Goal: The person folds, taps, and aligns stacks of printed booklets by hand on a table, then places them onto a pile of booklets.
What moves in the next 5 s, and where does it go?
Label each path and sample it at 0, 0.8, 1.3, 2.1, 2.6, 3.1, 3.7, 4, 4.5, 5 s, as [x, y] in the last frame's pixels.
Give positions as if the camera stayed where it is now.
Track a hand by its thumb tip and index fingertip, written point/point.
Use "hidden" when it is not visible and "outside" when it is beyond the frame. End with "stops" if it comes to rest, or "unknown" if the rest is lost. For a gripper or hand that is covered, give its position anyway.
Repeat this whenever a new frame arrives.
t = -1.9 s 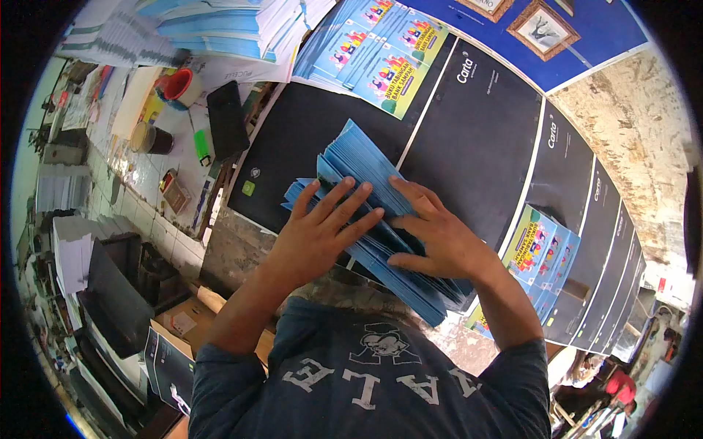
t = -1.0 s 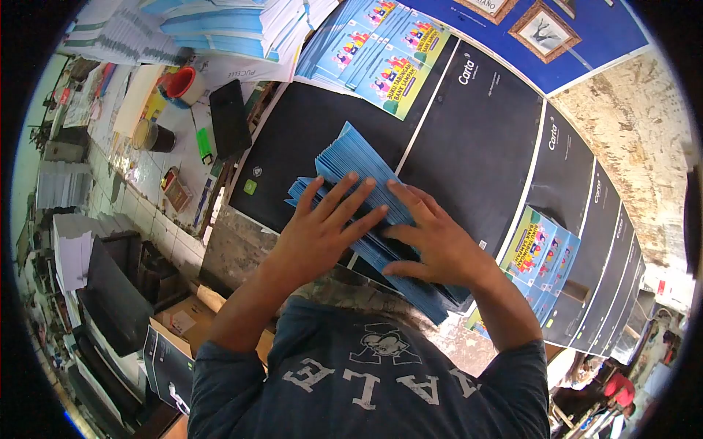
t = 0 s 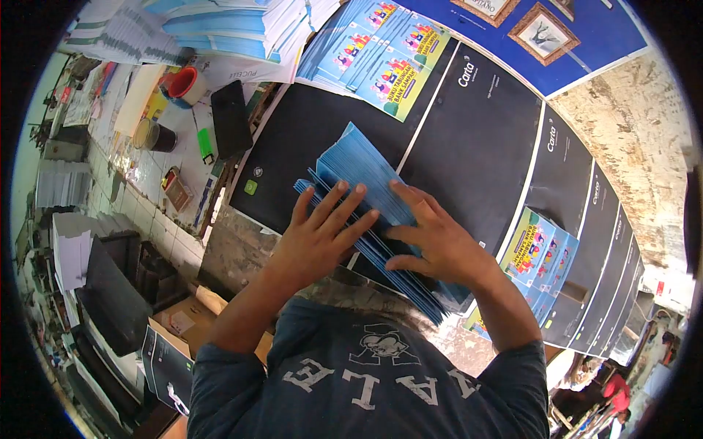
thick stack of blue booklets: [378, 219] [376, 221] [379, 215] [484, 237] [483, 236] [487, 239] [518, 244] [526, 285] [545, 278] [531, 267]
thin stack of blue booklets: [393, 63] [393, 63] [393, 63] [414, 53] [418, 66] [423, 81] [399, 106] [376, 145] [367, 151] [367, 229]
left hand: [352, 247]/[372, 213] [350, 245]/[373, 216] [346, 240]/[372, 209] [404, 54]/[386, 49] [412, 66]/[369, 41] [412, 79]/[392, 56] [355, 105]/[364, 80] [334, 138]/[340, 117] [325, 150]/[332, 129] [348, 223]/[374, 223]
right hand: [391, 268]/[391, 238] [390, 273]/[392, 239] [392, 252]/[406, 188] [488, 255]/[505, 226] [488, 256]/[504, 226] [485, 257]/[506, 228] [495, 282]/[520, 254] [517, 288]/[542, 271] [521, 291]/[547, 274] [410, 270]/[429, 225]

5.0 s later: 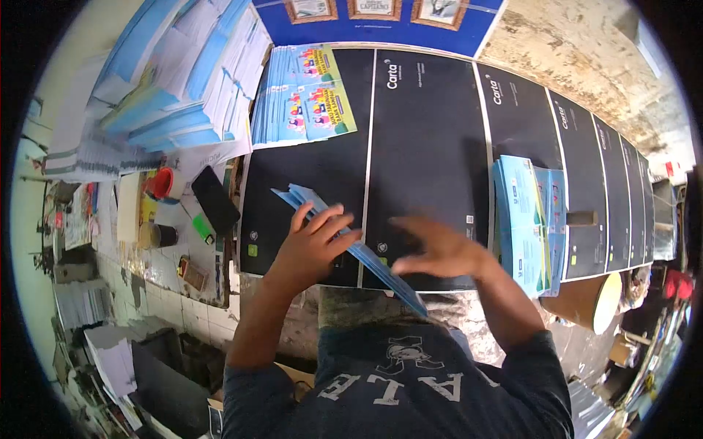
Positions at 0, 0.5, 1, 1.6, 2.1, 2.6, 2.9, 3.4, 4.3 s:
thin stack of blue booklets: [351, 247] [344, 243] [341, 244] [339, 245] [339, 246] [330, 247] [285, 221] [280, 246] [279, 249]
left hand: [336, 248]/[356, 240] [344, 243]/[360, 223] [342, 243]/[360, 225] [343, 244]/[360, 225] [343, 245]/[360, 225] [342, 250]/[346, 244] [281, 255]/[267, 255] [283, 259]/[274, 260] [283, 261]/[273, 260]
right hand: [395, 265]/[403, 221] [367, 271]/[364, 239] [364, 273]/[365, 239] [366, 270]/[367, 239] [367, 270]/[366, 237] [370, 272]/[363, 242] [328, 150]/[328, 111] [313, 125]/[297, 114] [311, 124]/[312, 114]

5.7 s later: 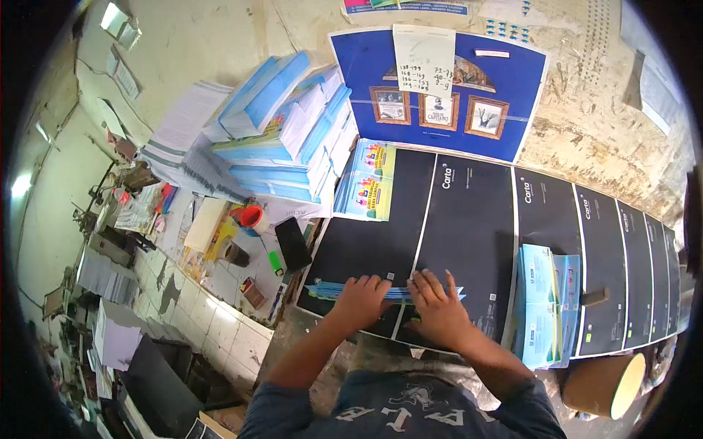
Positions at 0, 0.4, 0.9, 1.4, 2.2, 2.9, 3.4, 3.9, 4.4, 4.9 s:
thick stack of blue booklets: [538, 305] [538, 305] [538, 305] [538, 305] [532, 304] [519, 304] [492, 277] [461, 256] [496, 283] [450, 288]
thin stack of blue booklets: [387, 292] [408, 302] [493, 300] [503, 339] hidden hidden hidden hidden hidden hidden
left hand: [387, 299]/[387, 283] [383, 305]/[380, 302] [429, 322]/[426, 323] [448, 292]/[455, 287] [529, 297]/[514, 293] [514, 305]/[508, 298] [484, 294]/[480, 272] [450, 306]/[452, 280] [450, 292]/[445, 265] [437, 310]/[454, 256]
right hand: [413, 314]/[411, 285] [450, 305]/[449, 298] [551, 283]/[567, 274] [525, 332]/[528, 304] [553, 309]/[569, 294] [537, 309]/[533, 302] [483, 317]/[501, 290] [459, 304]/[467, 274] [450, 317]/[460, 295] [461, 309]/[487, 260]

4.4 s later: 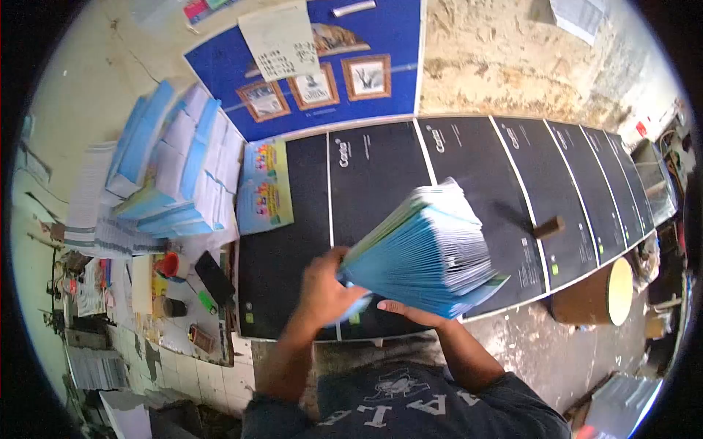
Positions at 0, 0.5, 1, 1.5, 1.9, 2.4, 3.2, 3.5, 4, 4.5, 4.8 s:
thick stack of blue booklets: [423, 255] [371, 276] [366, 276] [369, 278] [371, 282] [366, 274] [370, 275] [374, 288] [364, 302] [359, 312] [360, 318]
left hand: [366, 287]/[352, 259] [366, 304]/[362, 244] [365, 294]/[359, 262] [362, 294]/[363, 264] [307, 313]/[308, 270] [322, 302]/[294, 264] [331, 303]/[313, 274] [327, 302]/[320, 285] [325, 314]/[322, 308] [321, 327]/[313, 318] [320, 325]/[312, 318]
right hand: [381, 309]/[387, 279] [382, 304]/[391, 245] [440, 294]/[432, 239] [429, 288]/[444, 224] [425, 284]/[428, 262] [417, 288]/[431, 241] [420, 284]/[429, 255] [425, 293]/[427, 261] [412, 296]/[431, 279] [333, 327]/[340, 288] [339, 329]/[343, 295]

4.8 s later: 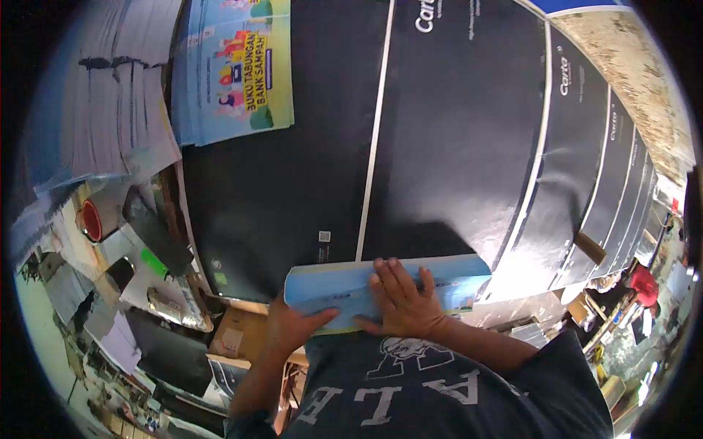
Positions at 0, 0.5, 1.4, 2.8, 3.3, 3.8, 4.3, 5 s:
thick stack of blue booklets: [384, 292] [390, 298] [394, 302] [395, 289] [401, 295] [396, 287] [404, 315] [417, 300]
left hand: [335, 312]/[316, 284] [382, 251]/[368, 206] [382, 290]/[362, 259] [373, 288]/[364, 259] [311, 300]/[286, 267] [315, 297]/[297, 269] [318, 333]/[305, 290] [347, 324]/[288, 276]
right hand: [361, 318]/[373, 275] [367, 316]/[374, 273] [423, 255]/[432, 243] [405, 303]/[419, 269] [494, 294]/[507, 261] [468, 291]/[465, 271] [479, 328]/[493, 291] [475, 308]/[521, 256]

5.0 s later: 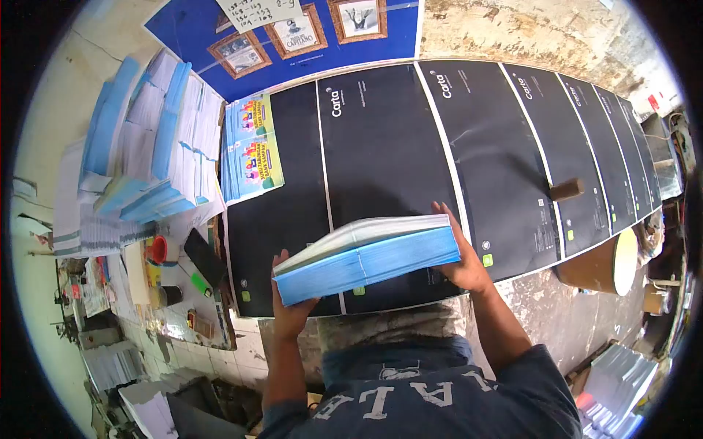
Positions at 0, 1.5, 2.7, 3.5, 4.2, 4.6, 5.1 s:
thick stack of blue booklets: [366, 259] [364, 297] [368, 272] [362, 212] [362, 256] [364, 254] [359, 249]
left hand: [322, 294]/[279, 255] [316, 337]/[306, 332] [297, 305]/[283, 280] [327, 268]/[302, 254] [324, 293]/[280, 249] [317, 293]/[284, 254] [313, 296]/[301, 268]
right hand: [432, 265]/[441, 202] [428, 299]/[419, 291] [431, 280]/[447, 237] [414, 248]/[435, 214] [427, 259]/[440, 205] [432, 262]/[445, 204] [425, 241]/[420, 196]

